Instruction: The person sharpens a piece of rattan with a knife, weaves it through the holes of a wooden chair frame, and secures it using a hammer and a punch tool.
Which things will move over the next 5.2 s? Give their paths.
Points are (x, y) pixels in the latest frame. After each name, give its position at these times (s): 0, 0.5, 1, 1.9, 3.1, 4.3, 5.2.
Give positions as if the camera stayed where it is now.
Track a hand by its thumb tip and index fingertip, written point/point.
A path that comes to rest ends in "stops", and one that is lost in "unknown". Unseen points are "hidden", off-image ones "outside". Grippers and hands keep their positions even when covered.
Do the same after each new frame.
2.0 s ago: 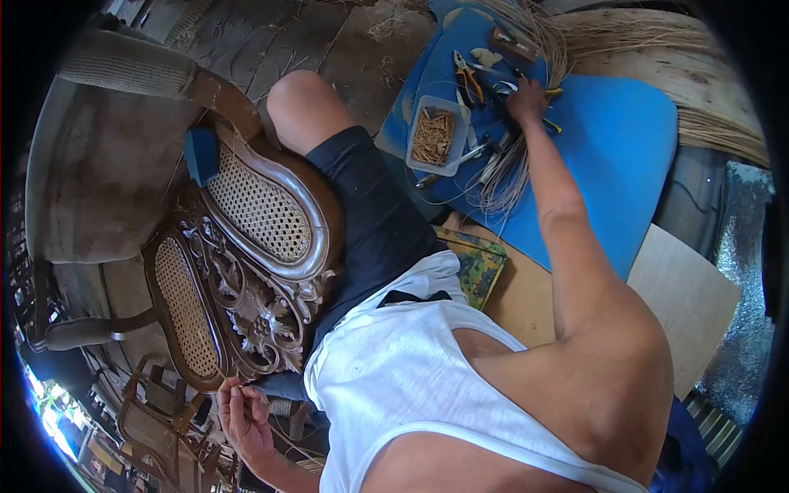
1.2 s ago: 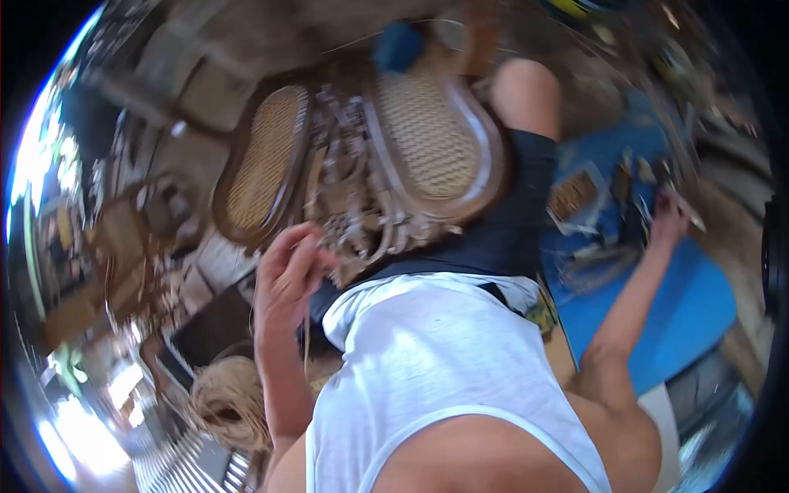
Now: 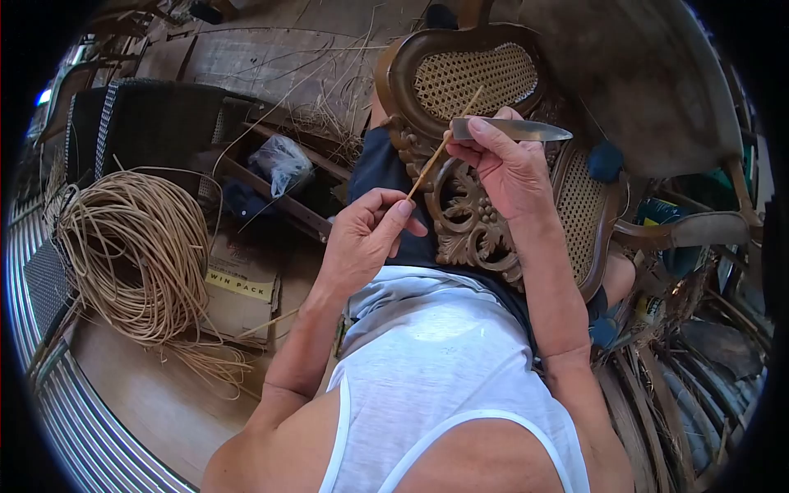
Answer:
steel knife: (510, 129) (440, 210) (353, 128) (584, 179) (580, 183) (556, 214) hidden
long rattan strip: (432, 161) (363, 204) (445, 187) (551, 171) (531, 193) (541, 217) (519, 126)
left hand: (408, 204)/(415, 205) (365, 213)/(375, 223) (268, 179)/(279, 175) (531, 191)/(531, 193) (514, 216)/(515, 220) (529, 241)/(530, 230) (529, 150)/(521, 150)
right hand: (480, 124)/(491, 129) (364, 198)/(378, 190) (353, 175)/(361, 163) (595, 176)/(596, 185) (575, 177)/(577, 186) (544, 247)/(544, 241) (567, 138)/(566, 140)

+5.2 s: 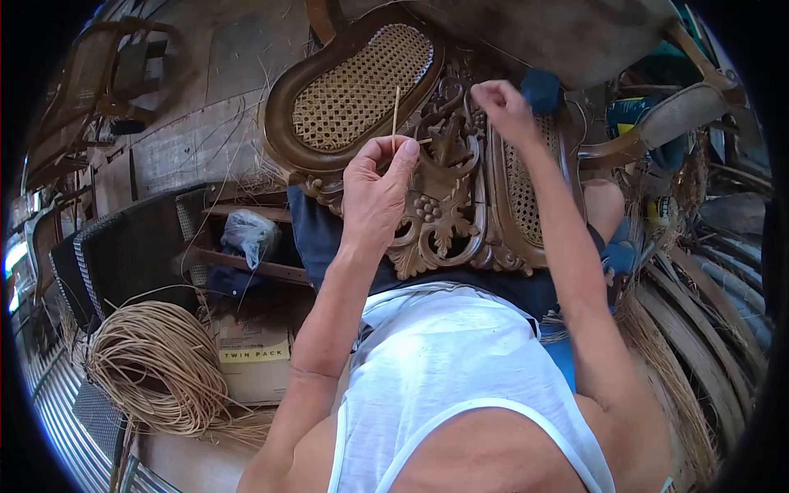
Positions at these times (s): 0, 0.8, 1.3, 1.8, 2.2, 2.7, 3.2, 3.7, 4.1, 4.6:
long rattan strip: (396, 123) (427, 133) (435, 143) (378, 276) (377, 256) (384, 207) (391, 194) (397, 185) (370, 124) (351, 84)
short rattan peg: (423, 141) (467, 143) (491, 146) (454, 196) (438, 175) (425, 122) (424, 105) (427, 102) hidden hidden
left hand: (416, 143)/(413, 145) (441, 151)/(440, 155) (450, 176)/(440, 159) (445, 209)/(451, 177) (430, 181)/(435, 167) (423, 124)/(420, 123) (420, 106)/(418, 103) (422, 98)/(419, 98) (117, 35)/(138, 9) (415, 5)/(409, 20)
right hand: (474, 96)/(479, 96) (464, 142)/(454, 145) (464, 160)/(459, 162) (447, 197)/(443, 201) (444, 174)/(443, 180) (430, 125)/(426, 131) (432, 109)/(422, 111) (434, 106)/(426, 104) (490, 48)/(489, 52) (461, 44)/(456, 42)

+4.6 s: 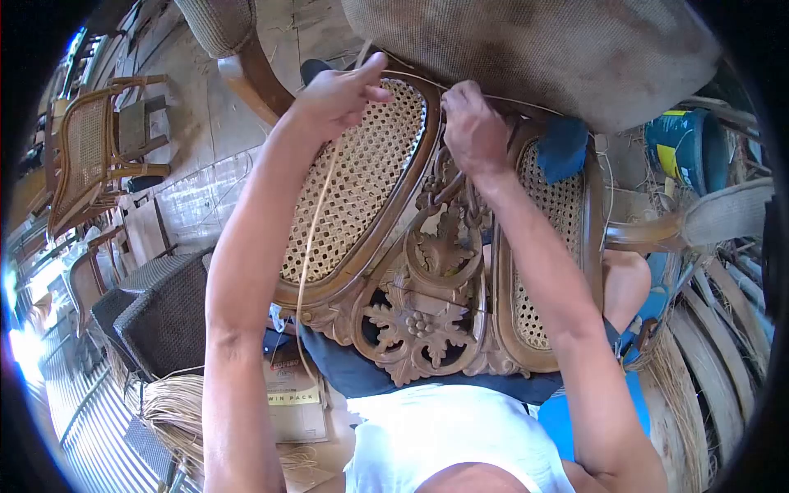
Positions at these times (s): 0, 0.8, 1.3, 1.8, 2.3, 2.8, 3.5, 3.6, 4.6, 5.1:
long rattan strip: (323, 197) (346, 173) (343, 183) (346, 189) (342, 200) (340, 206) (313, 355) (320, 363) (333, 384) (333, 383)
left hand: (381, 68)/(382, 85) (383, 59)/(389, 54) (410, 53)/(409, 51) (400, 54)/(395, 53) (380, 40)/(380, 44) (377, 40)/(377, 49) (362, 47)/(356, 52) (360, 47)/(355, 53) (358, 51)/(348, 57) (360, 50)/(348, 59)
right hand: (455, 107)/(450, 103) (442, 111)/(447, 103) (420, 66)/(419, 63) (418, 83)/(419, 81) (415, 86)/(416, 84) (411, 86)/(415, 84) (408, 86)/(410, 81) (409, 86)/(411, 83) (414, 87)/(412, 79) (424, 95)/(411, 87)

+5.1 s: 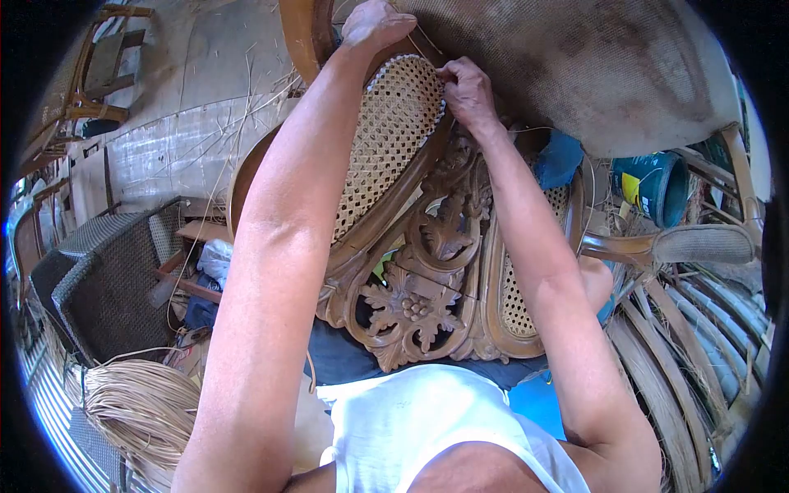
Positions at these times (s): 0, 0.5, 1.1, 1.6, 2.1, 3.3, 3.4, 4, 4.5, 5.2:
long rattan strip: (311, 370) (265, 323) (229, 291) hidden hidden (307, 340) (307, 343) (310, 345) stops
small metal hammer: hidden hidden (524, 345) (529, 333) (514, 359) (482, 96) (473, 94) (467, 87) (466, 79) (461, 88)
left hand: (405, 20)/(385, 25) (399, 13)/(393, 18) (368, 5)/(367, 11) (371, 13)/(365, 16) (394, 16)/(383, 20) (408, 20)/(392, 21) stops
right hand: (450, 83)/(440, 71) (476, 129)/(482, 115) (547, 354)/(544, 353) (516, 333)/(511, 338) (534, 352)/(536, 351) (482, 118)/(490, 98) (473, 117)/(480, 98) (470, 102)/(471, 85) stops

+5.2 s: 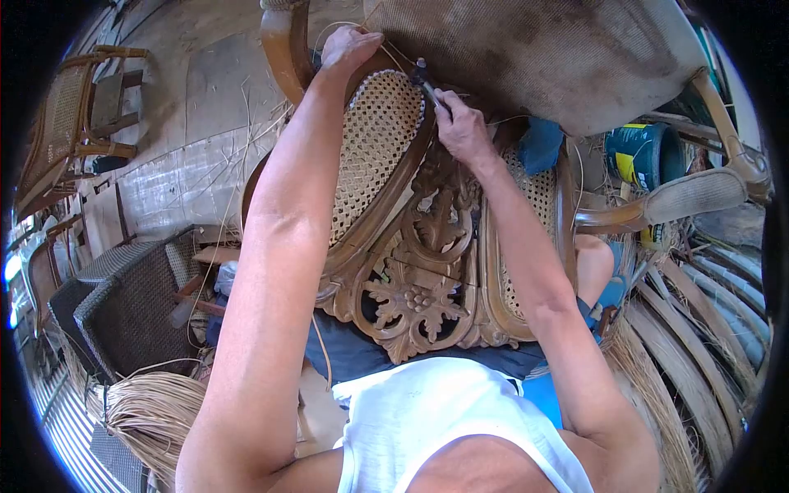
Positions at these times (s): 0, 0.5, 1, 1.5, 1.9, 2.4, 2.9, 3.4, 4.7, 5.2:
long rattan strip: (323, 351) (322, 351) (322, 348) (310, 218) (314, 104) (334, 119) (205, 167) (195, 173) (261, 315) (332, 309)
small metal hammer: (430, 92) (432, 85) (456, 91) (535, 212) (532, 211) (468, 106) (441, 89) (446, 96) (537, 186) (537, 205)
left hand: (379, 37)/(367, 39) (382, 37)/(366, 40) (381, 34)/(365, 39) (397, 98)/(406, 80) (404, 101)/(402, 92) (316, 133)/(309, 131) (216, 180)/(226, 163) (209, 184)/(214, 175) (270, 342)/(278, 330) (323, 330)/(333, 325)
right hand: (440, 104)/(438, 90) (442, 99)/(443, 87) (461, 109)/(462, 101) (537, 234)/(537, 230) (536, 232)/(536, 226) (482, 132)/(484, 115) (453, 104)/(452, 90) (461, 113)/(460, 99) (543, 206)/(558, 194) (480, 139)/(489, 130)

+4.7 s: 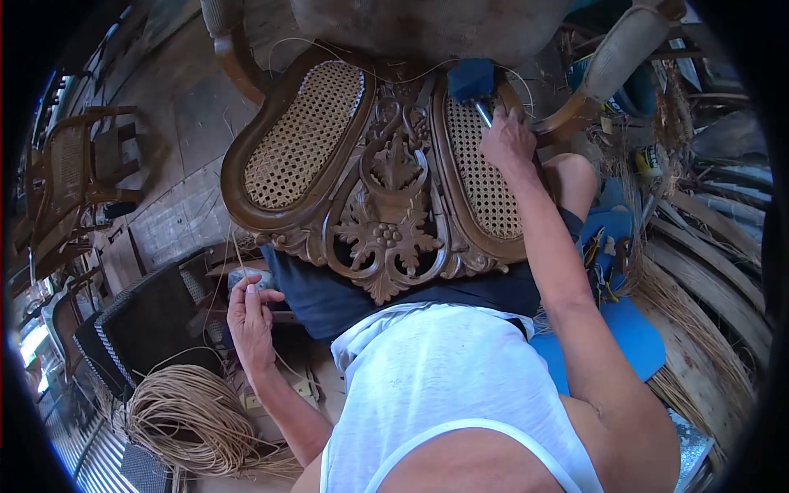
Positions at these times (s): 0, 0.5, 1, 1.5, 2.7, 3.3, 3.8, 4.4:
steel knife: hidden hidden (424, 95) (469, 140) (403, 190) (400, 193) (401, 204) (431, 94)
long rattan strip: (239, 261) (296, 243) (307, 216) (345, 218) (346, 232) (346, 239) (376, 319) (301, 243)
small metal hammer: (485, 116) (491, 135) stops
left hand: (248, 286)/(257, 277) (289, 262)/(300, 260) (306, 242)/(322, 241) (339, 253)/(357, 251) (350, 255)/(355, 247) (350, 262)/(359, 257) (343, 331)/(361, 337) (304, 255)/(319, 259)
right hand: (488, 126)/(501, 112) (416, 90)/(424, 82) (428, 110)/(435, 107) (445, 160)/(439, 148) (375, 198)/(385, 194) (370, 201)/(376, 200) (395, 202)/(395, 197) (436, 123)/(446, 116)

